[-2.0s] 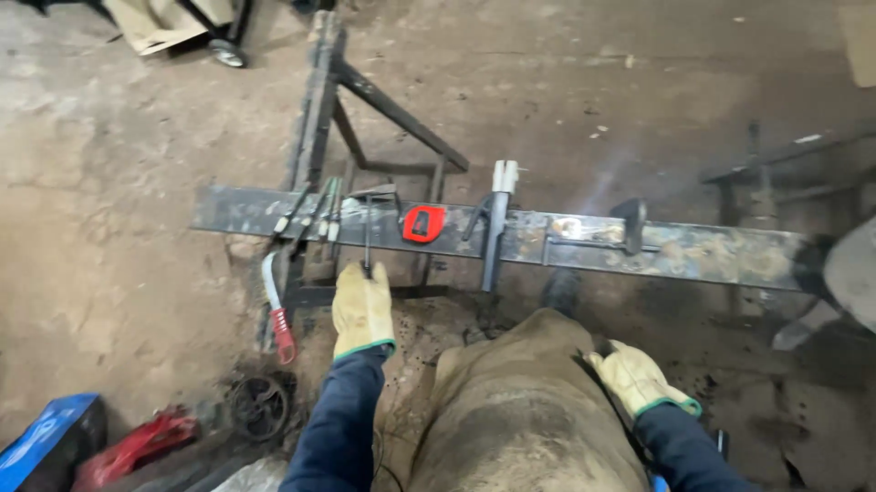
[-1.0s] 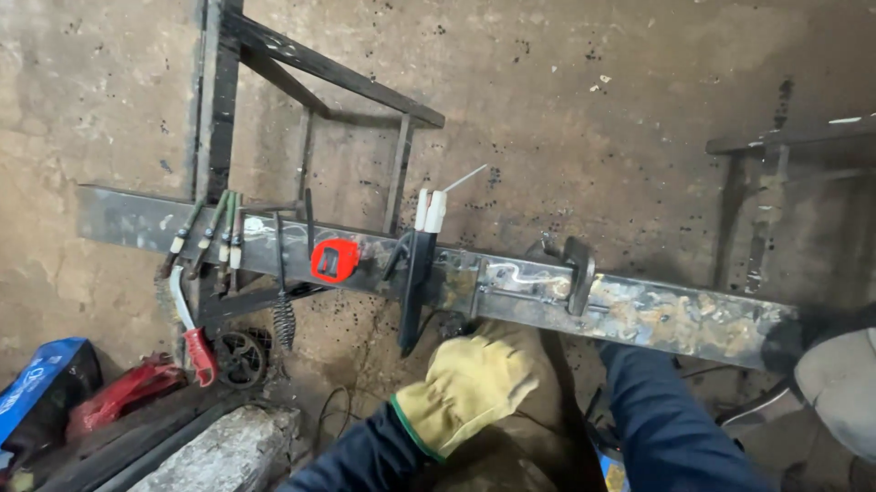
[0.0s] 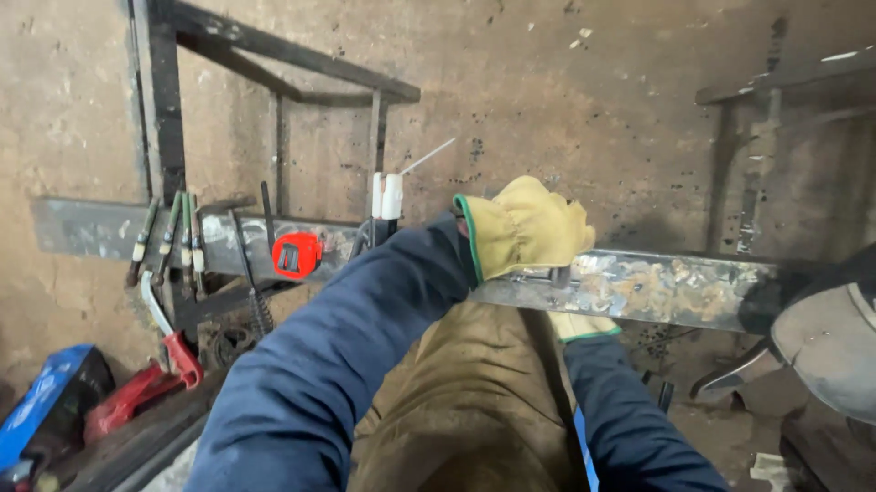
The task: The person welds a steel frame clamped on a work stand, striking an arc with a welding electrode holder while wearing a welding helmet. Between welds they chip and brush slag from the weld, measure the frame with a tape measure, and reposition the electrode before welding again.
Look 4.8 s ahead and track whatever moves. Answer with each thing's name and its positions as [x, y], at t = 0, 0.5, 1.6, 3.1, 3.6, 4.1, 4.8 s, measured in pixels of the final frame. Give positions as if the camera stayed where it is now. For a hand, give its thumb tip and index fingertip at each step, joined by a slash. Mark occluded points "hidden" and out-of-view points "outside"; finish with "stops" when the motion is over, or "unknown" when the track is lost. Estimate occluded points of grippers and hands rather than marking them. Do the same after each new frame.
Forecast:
T-shaped steel rod workpiece: [528, 279] [519, 302] [430, 329] [400, 351] [394, 353] [367, 357] [368, 349]
black C-clamp: [561, 273] [597, 259] [536, 231] stops
left hand: [569, 257]/[568, 247] [508, 270]/[503, 258] [400, 328]/[381, 303] [401, 376]/[398, 347] [399, 371]/[403, 350] [333, 394]/[363, 406] [356, 361]/[391, 371]
right hand: [550, 294]/[558, 274] [558, 271]/[567, 257] [469, 345]/[485, 302] [479, 274]/[451, 241] [483, 299]/[456, 258] [488, 276]/[475, 241] [440, 342]/[439, 302]

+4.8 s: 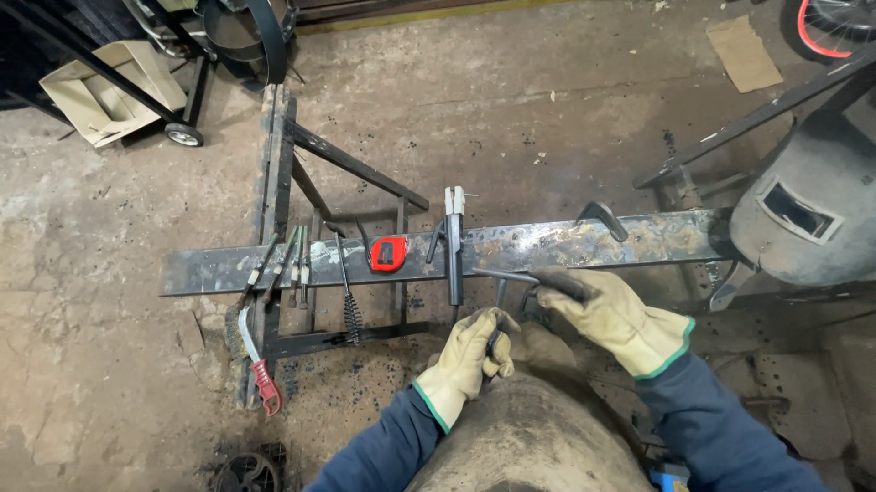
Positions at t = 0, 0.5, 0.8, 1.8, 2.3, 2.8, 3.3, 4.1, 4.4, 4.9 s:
chipping hammer with spring handle: [346, 282] [346, 282] [346, 282] [346, 282] [346, 282] [346, 282] [260, 345] [289, 367] [304, 364] [287, 384]
T-shaped steel rod workpiece: [497, 309] [501, 315] [509, 329] [433, 336] [391, 356] [326, 406] [328, 426] [350, 414] [346, 415] [354, 412]
left hand: [492, 312]/[513, 331] [506, 320]/[518, 325] [520, 335]/[528, 330] [445, 340]/[449, 334] [401, 353]/[405, 347] [339, 403]/[344, 394] [336, 420]/[341, 424] [353, 410]/[352, 418] [351, 412]/[353, 420] [361, 410]/[363, 417]
right hand: [549, 298]/[541, 276] [544, 298]/[540, 281] [547, 307]/[540, 283] [523, 343]/[545, 339] [470, 387]/[471, 352] [390, 353]/[392, 351] [392, 325]/[397, 309] [439, 374]/[440, 354] [447, 370]/[442, 349] [438, 361]/[431, 342]

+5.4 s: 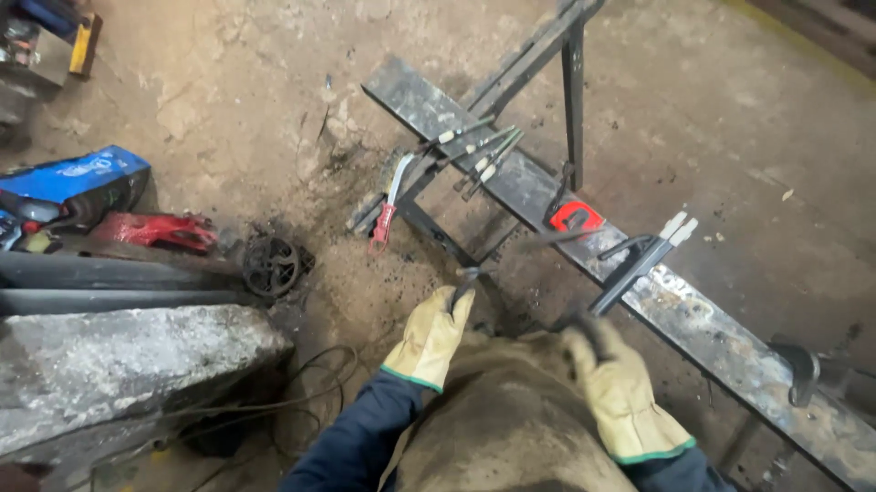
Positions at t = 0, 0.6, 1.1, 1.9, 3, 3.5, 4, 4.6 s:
chipping hammer with spring handle: [571, 284] [564, 291] [569, 292] [616, 272] [580, 302] [593, 301] [591, 295] [559, 325]
T-shaped steel rod workpiece: [458, 291] [463, 300] [465, 295] [463, 301] [469, 319] [474, 309] [477, 306] [480, 317]
left hand: [467, 297]/[456, 299] [473, 306]/[462, 307] [473, 303]/[468, 309] [471, 318]/[465, 317] [483, 325]/[478, 329] [483, 317]/[480, 335] [489, 313]/[488, 338] [486, 331]/[481, 332]
right hand: [572, 334]/[576, 317] [572, 337]/[574, 322] [581, 337]/[586, 321] [602, 330]/[595, 323] [596, 350]/[601, 328] [606, 351]/[615, 335] [591, 365]/[596, 353] [594, 360]/[608, 338]

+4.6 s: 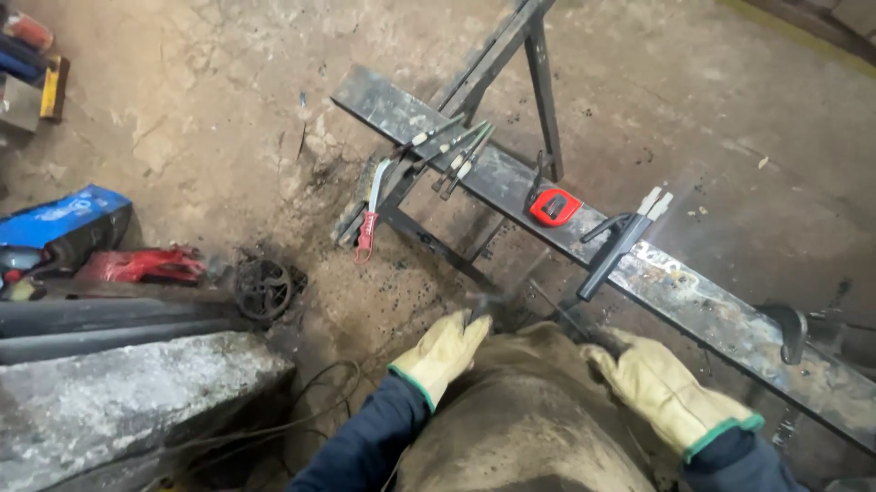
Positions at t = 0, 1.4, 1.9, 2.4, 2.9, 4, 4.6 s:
chipping hammer with spring handle: [557, 310] [795, 468] [625, 354] [486, 189] [524, 198] stops
T-shaped steel rod workpiece: [476, 310] [724, 366] [725, 338] stops
electrode holder with welding rod: [624, 243] [624, 243] [624, 243] [624, 243] [624, 243] [561, 368] [477, 402]
left hand: [483, 324]/[478, 326] [713, 364]/[702, 353] [620, 384]/[608, 351] [479, 232]/[452, 218] [521, 242]/[474, 206] [575, 383]/[572, 350] [525, 376]/[522, 366]
right hand: [595, 343]/[607, 319] [750, 472]/[761, 472] [680, 399]/[704, 354] [584, 380]/[597, 354] [646, 431]/[651, 422] outside [745, 491]/outside

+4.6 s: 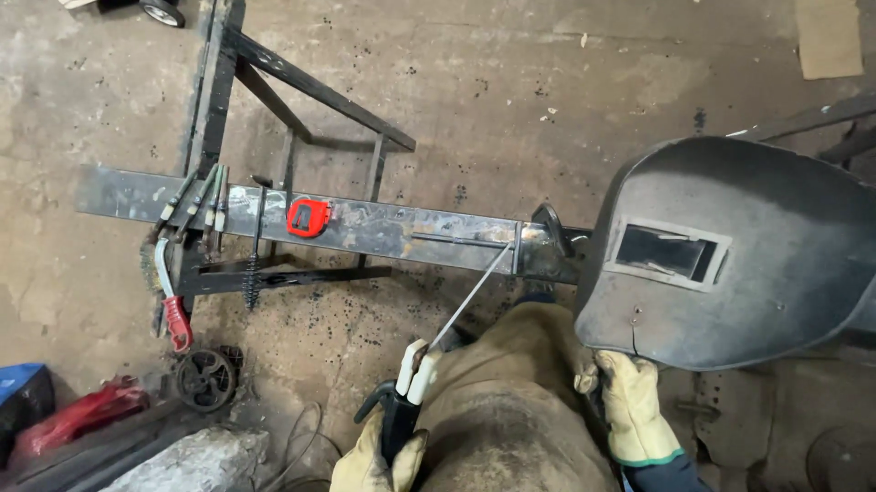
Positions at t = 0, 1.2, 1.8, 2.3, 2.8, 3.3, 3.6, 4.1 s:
gray handheld welding shield: [719, 254] [583, 296] [729, 272] [717, 274] [594, 294] [586, 292] stops
left hand: [435, 355]/[430, 347] [419, 440]/[389, 404] [415, 436]/[385, 396] [425, 433]/[393, 391] [425, 433]/[399, 396] [426, 433]/[403, 393] stops
right hand: [603, 347]/[593, 361] [549, 380]/[556, 381] [602, 365]/[588, 387] [598, 365]/[590, 385] [561, 382]/[557, 392] stops

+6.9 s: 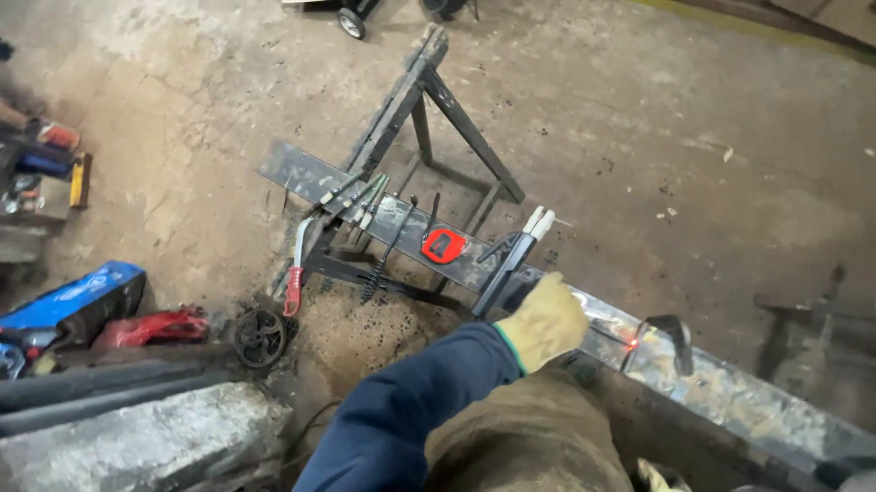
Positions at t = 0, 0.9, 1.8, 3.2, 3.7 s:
chipping hammer with spring handle: [390, 249] [390, 249] [475, 227] [441, 316] [439, 327]
T-shaped steel rod workpiece: [602, 332] [586, 346] [380, 315] [407, 326] [421, 337]
left hand: [567, 330]/[564, 327] [576, 366]/[563, 347] [391, 346]/[396, 362] [408, 350]/[430, 366] [424, 357]/[442, 372]
right hand: [650, 472]/[638, 470] [600, 336]/[582, 337] [473, 286]/[480, 284] [493, 338]/[483, 316] [489, 340]/[486, 322]

